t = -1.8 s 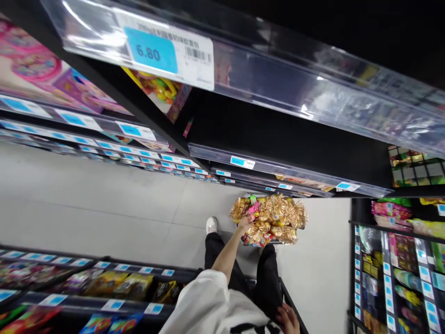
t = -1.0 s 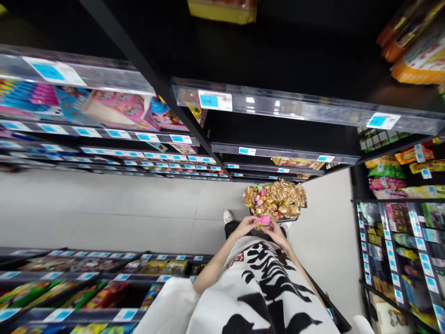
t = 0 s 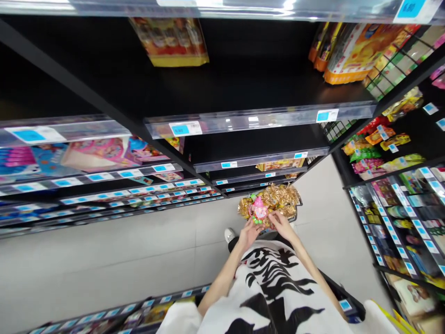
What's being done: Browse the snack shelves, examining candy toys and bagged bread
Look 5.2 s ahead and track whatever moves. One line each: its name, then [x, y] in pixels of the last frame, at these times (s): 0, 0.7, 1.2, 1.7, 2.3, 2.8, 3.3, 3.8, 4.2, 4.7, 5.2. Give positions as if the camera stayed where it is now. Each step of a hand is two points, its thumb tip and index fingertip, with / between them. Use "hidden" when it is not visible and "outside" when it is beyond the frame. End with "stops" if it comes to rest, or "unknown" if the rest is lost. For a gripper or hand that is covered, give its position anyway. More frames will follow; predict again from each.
left hand: [254, 220]/[258, 214] [259, 217]/[262, 208] [259, 216]/[262, 207] [260, 216]/[261, 207] [260, 218]/[260, 207] [260, 218]/[260, 207] [262, 218]/[257, 209] stops
right hand: [269, 216]/[269, 219] [272, 211]/[269, 213] [272, 212]/[269, 213] [273, 212]/[273, 206] [265, 216]/[265, 209] [265, 216]/[265, 209] [263, 219]/[270, 201] stops

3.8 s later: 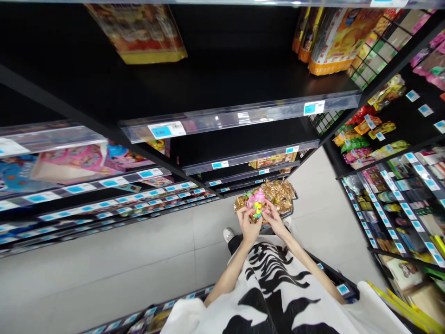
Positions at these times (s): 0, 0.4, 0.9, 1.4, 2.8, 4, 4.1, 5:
pink-capped candy bottle toy with green and yellow candies: [258, 205] [258, 205] [258, 205] [258, 204] [258, 202] [187, 233] [177, 233] [90, 266]
left hand: [260, 214]/[255, 210] [259, 215]/[256, 211] [259, 215]/[257, 210] [259, 214]/[257, 210] [251, 212]/[254, 202] unknown
right hand: [262, 213]/[262, 198] [262, 214]/[262, 199] [262, 214]/[262, 199] [262, 214]/[262, 199] [261, 217]/[263, 209] [179, 252]/[185, 236] [166, 255]/[173, 238] [101, 281]/[112, 255]

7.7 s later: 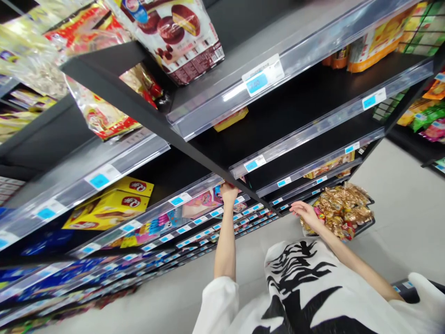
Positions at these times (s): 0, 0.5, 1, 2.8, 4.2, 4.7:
pink-capped candy bottle toy with orange and yellow candies: hidden hidden hidden hidden [295, 217] [281, 211]
left hand: [235, 185]/[235, 185] [236, 183]/[236, 184] [240, 189]/[237, 185] [283, 245]/[284, 249] unknown

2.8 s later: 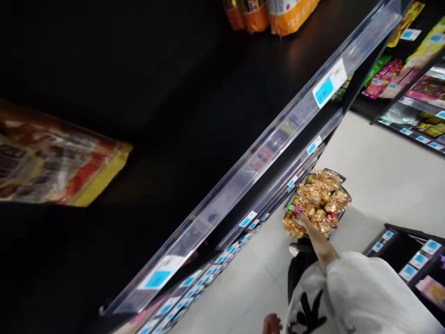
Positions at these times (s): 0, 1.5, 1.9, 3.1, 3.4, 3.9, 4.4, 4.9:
pink-capped candy bottle toy with orange and yellow candies: hidden [277, 253] [252, 281] [256, 286] [257, 285] [250, 287] [255, 291] [255, 285]

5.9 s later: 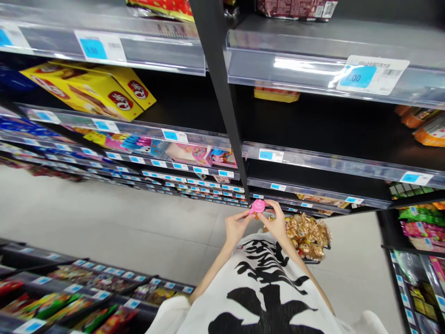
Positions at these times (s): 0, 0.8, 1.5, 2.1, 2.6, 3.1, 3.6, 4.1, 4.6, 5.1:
pink-capped candy bottle toy with orange and yellow candies: [259, 208] [266, 204] [261, 211] [257, 215] [254, 213] [261, 214] [266, 214] stops
left hand: [254, 214]/[252, 212] [251, 217]/[250, 213] [259, 220]/[255, 208] [250, 211]/[252, 212] [244, 203]/[245, 207] [253, 218]/[251, 219] [263, 227]/[262, 226] stops
right hand: [259, 213]/[264, 202] [264, 214]/[263, 205] [264, 218]/[256, 210] [262, 220]/[252, 218] [263, 214]/[258, 220] [272, 202]/[267, 212] [272, 203]/[269, 204] stops

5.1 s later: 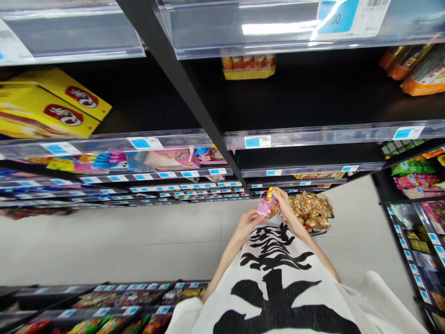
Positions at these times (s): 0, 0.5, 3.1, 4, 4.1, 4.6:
pink-capped candy bottle toy with orange and yellow candies: [266, 202] [267, 202] [267, 204] [267, 203] [267, 202] [258, 196]
left hand: [266, 216]/[266, 213] [266, 216]/[265, 214] [267, 219]/[266, 216] [267, 217]/[267, 215] [265, 215]/[265, 214] [258, 206]/[258, 197]
right hand: [271, 191]/[269, 191] [271, 191]/[268, 192] [270, 194]/[267, 192] [271, 192]/[268, 191] [272, 192]/[269, 190] [265, 199]/[264, 193]

